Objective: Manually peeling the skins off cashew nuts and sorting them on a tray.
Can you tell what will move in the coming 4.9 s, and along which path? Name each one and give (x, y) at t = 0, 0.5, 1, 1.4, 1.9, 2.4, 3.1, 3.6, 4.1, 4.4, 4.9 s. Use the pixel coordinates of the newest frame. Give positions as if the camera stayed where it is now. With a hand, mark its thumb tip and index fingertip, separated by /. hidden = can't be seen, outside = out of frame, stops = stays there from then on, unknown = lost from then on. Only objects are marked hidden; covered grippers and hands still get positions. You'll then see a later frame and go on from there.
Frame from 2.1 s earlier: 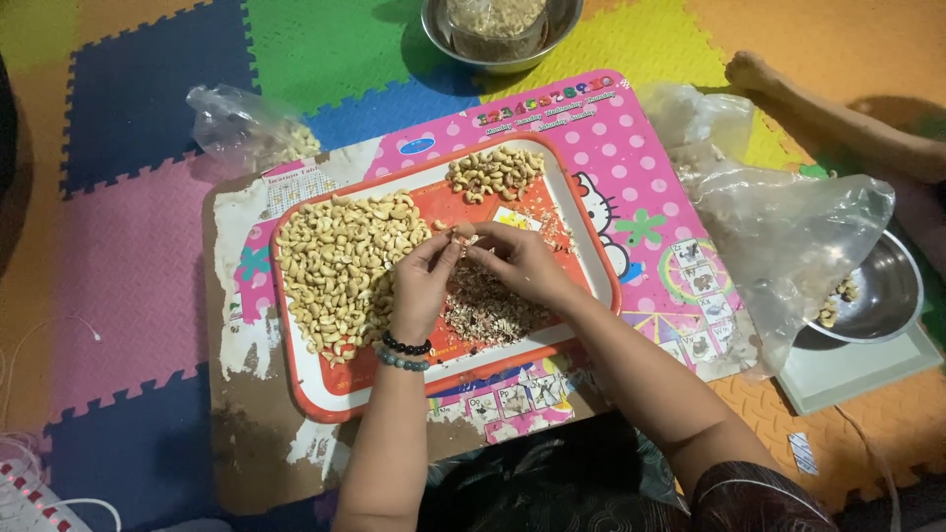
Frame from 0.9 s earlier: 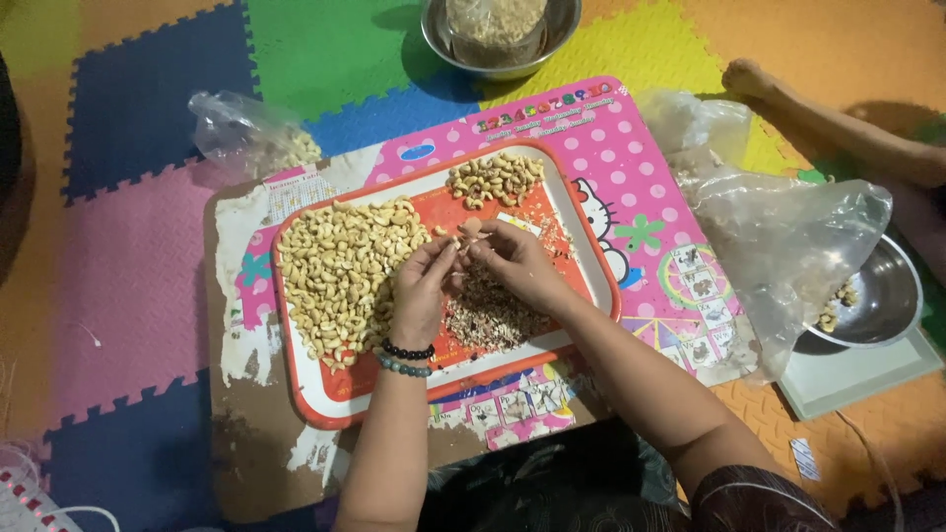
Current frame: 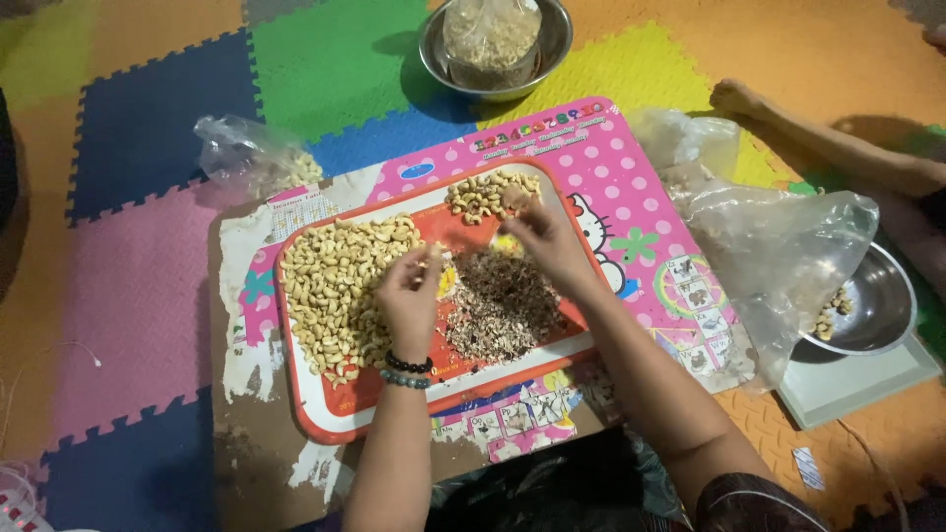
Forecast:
small thin peeling knife: hidden hidden (481, 255) (483, 259) (485, 261) (485, 265) (487, 263) (486, 261) (488, 262) (487, 263) (512, 269)
cashew nut: hidden (497, 197) (459, 256) stops
left hand: (438, 259)/(429, 247) (443, 257)/(437, 241) (448, 254)/(450, 246) (451, 262)/(449, 246) (457, 260)/(454, 250) (459, 266)/(456, 257) (458, 261)/(450, 250) (459, 262)/(453, 252) stops
right hand: (509, 217)/(505, 205) (503, 216)/(501, 192) (473, 254)/(471, 219) (466, 261)/(456, 240) (469, 262)/(460, 242) (478, 265)/(465, 248) (472, 260)/(462, 243) (467, 261)/(459, 239) (471, 261)/(463, 247) (470, 265)/(464, 250) (482, 255)/(467, 251)

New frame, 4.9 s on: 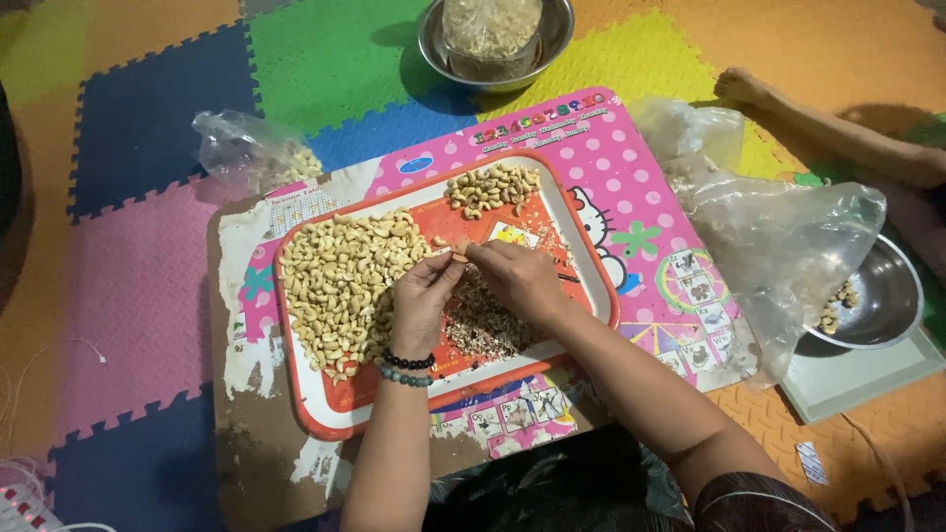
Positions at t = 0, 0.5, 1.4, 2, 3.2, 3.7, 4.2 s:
small thin peeling knife: (510, 267) (487, 263) (486, 260) (484, 261) (485, 257) (499, 245) (512, 234)
cashew nut: (455, 257) (460, 257) (459, 257) (458, 256) (456, 254) (417, 245) hidden
cashew nut: hidden hidden hidden hidden hidden (510, 188) (480, 243)
left hand: (462, 262)/(457, 253) (461, 265)/(451, 251) (454, 262)/(456, 254) (460, 263)/(451, 249) (459, 264)/(447, 246) (427, 256)/(412, 233) (475, 264)/(469, 237)
right hand: (480, 254)/(465, 250) (469, 266)/(461, 246) (472, 260)/(463, 246) (465, 269)/(461, 247) (468, 263)/(462, 245) (528, 210)/(511, 179) (485, 245)/(494, 204)

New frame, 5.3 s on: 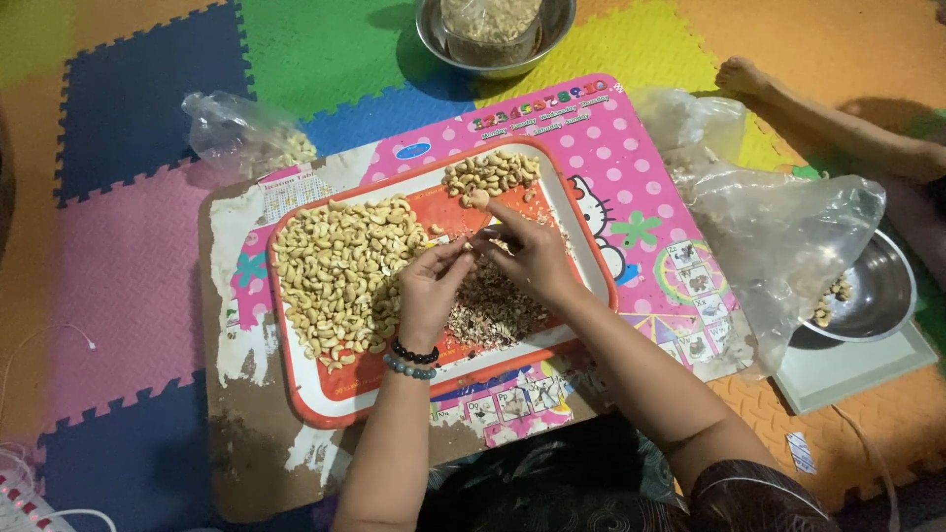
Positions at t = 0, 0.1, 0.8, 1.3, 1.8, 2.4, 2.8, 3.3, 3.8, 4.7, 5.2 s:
left hand: (469, 258)/(462, 240) (467, 257)/(461, 238) (473, 254)/(469, 245) (467, 251)/(470, 245) (470, 254)/(474, 244) (466, 251)/(469, 245) (466, 251)/(467, 248) (468, 253)/(466, 251) (467, 252)/(464, 246) (451, 248)/(448, 237) (450, 245)/(451, 239)
right hand: (478, 245)/(480, 195) (482, 245)/(490, 192) (479, 251)/(472, 213) (474, 255)/(476, 209) (470, 258)/(477, 200) (475, 255)/(470, 209) (473, 252)/(484, 195) (472, 253)/(486, 210) (468, 250)/(480, 212) (472, 253)/(463, 223) (472, 254)/(461, 228)

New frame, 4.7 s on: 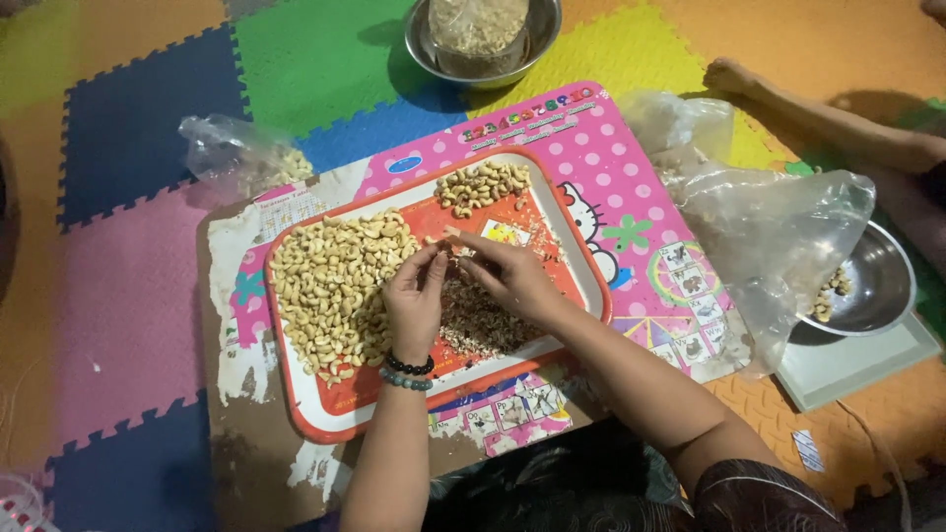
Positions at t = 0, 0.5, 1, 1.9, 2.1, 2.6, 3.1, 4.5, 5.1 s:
left hand: (443, 257)/(440, 246) (441, 254)/(443, 248) (444, 254)/(447, 251) (453, 257)/(458, 254) (454, 260)/(455, 249) (460, 266)/(460, 250) (460, 266)/(458, 246) (449, 262)/(448, 251) (448, 258)/(446, 251)
right hand: (464, 262)/(453, 232) (464, 262)/(451, 237) (465, 256)/(452, 239) (460, 254)/(469, 212) (460, 258)/(471, 203) (460, 258)/(469, 203) (464, 263)/(473, 204) (473, 253)/(462, 236) (467, 251)/(461, 237)

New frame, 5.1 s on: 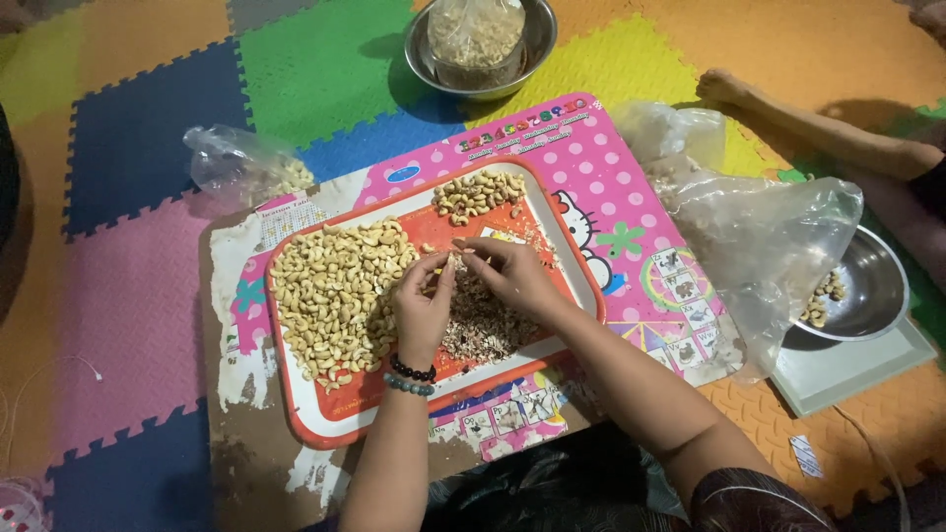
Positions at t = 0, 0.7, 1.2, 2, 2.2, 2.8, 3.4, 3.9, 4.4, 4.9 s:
small thin peeling knife: (482, 259) (479, 263) (479, 263) (478, 260) (478, 254) (476, 259) (484, 263) (479, 261) (574, 209) (498, 223)
cashew nut: (454, 256) (451, 260) (451, 258) (446, 256) (445, 256) (451, 254) (459, 257) (452, 257) (397, 252) hidden
cashew nut: hidden hidden hidden hidden hidden hidden hidden hidden (518, 186) (467, 227)
left hand: (448, 265)/(446, 257) (448, 265)/(443, 258) (449, 266)/(445, 259) (443, 262)/(447, 251) (443, 260)/(448, 254) (447, 264)/(447, 256) (456, 265)/(458, 260) (447, 262)/(448, 255) (410, 259)/(386, 238) (435, 259)/(429, 238)
right hand: (466, 257)/(461, 244) (469, 265)/(458, 249) (466, 263)/(455, 247) (465, 261)/(458, 252) (469, 258)/(461, 240) (466, 264)/(456, 245) (464, 257)/(459, 249) (463, 264)/(455, 247) (532, 197)/(533, 156) (475, 240)/(470, 181)

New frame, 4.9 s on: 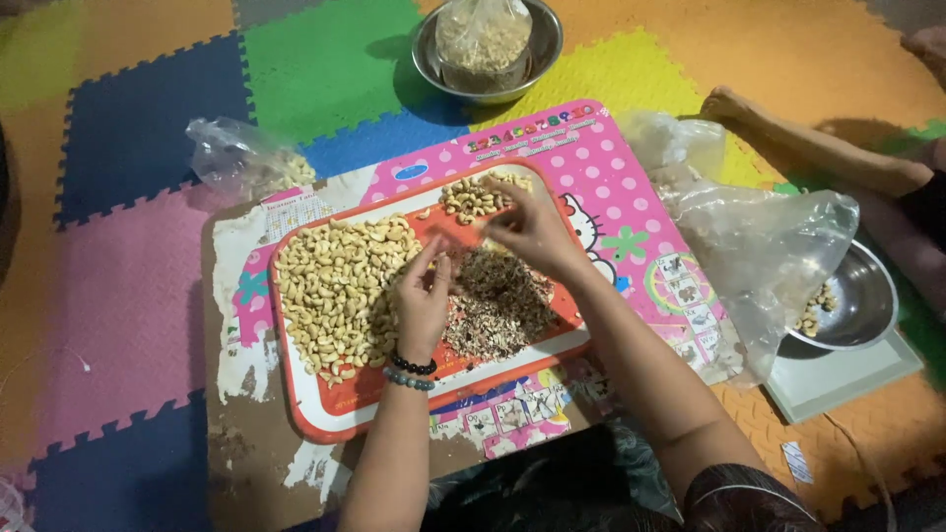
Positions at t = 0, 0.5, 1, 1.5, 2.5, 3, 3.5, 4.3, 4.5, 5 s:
small thin peeling knife: (510, 222) (494, 249) (481, 257) (485, 259) (494, 253) (486, 256) (510, 271) (546, 220) (549, 210) (534, 225)
cashew nut: (479, 225) (455, 255) (453, 255) (457, 261) (452, 253) (458, 258) (453, 262) (453, 261) (445, 258) (430, 255)
left hand: (446, 256)/(440, 235) (452, 259)/(450, 246) (446, 260)/(449, 249) (453, 265)/(452, 254) (446, 259)/(451, 250) (450, 263)/(453, 256) (458, 266)/(451, 252) (459, 266)/(450, 251) (448, 265)/(442, 249) (433, 262)/(430, 247)
right hand: (486, 238)/(483, 179) (482, 242)/(478, 216) (469, 264)/(460, 242) (468, 269)/(461, 245) (478, 256)/(475, 234) (473, 266)/(461, 242) (479, 260)/(457, 251) (523, 220)/(524, 190) (534, 213)/(539, 173) (534, 217)/(532, 190)

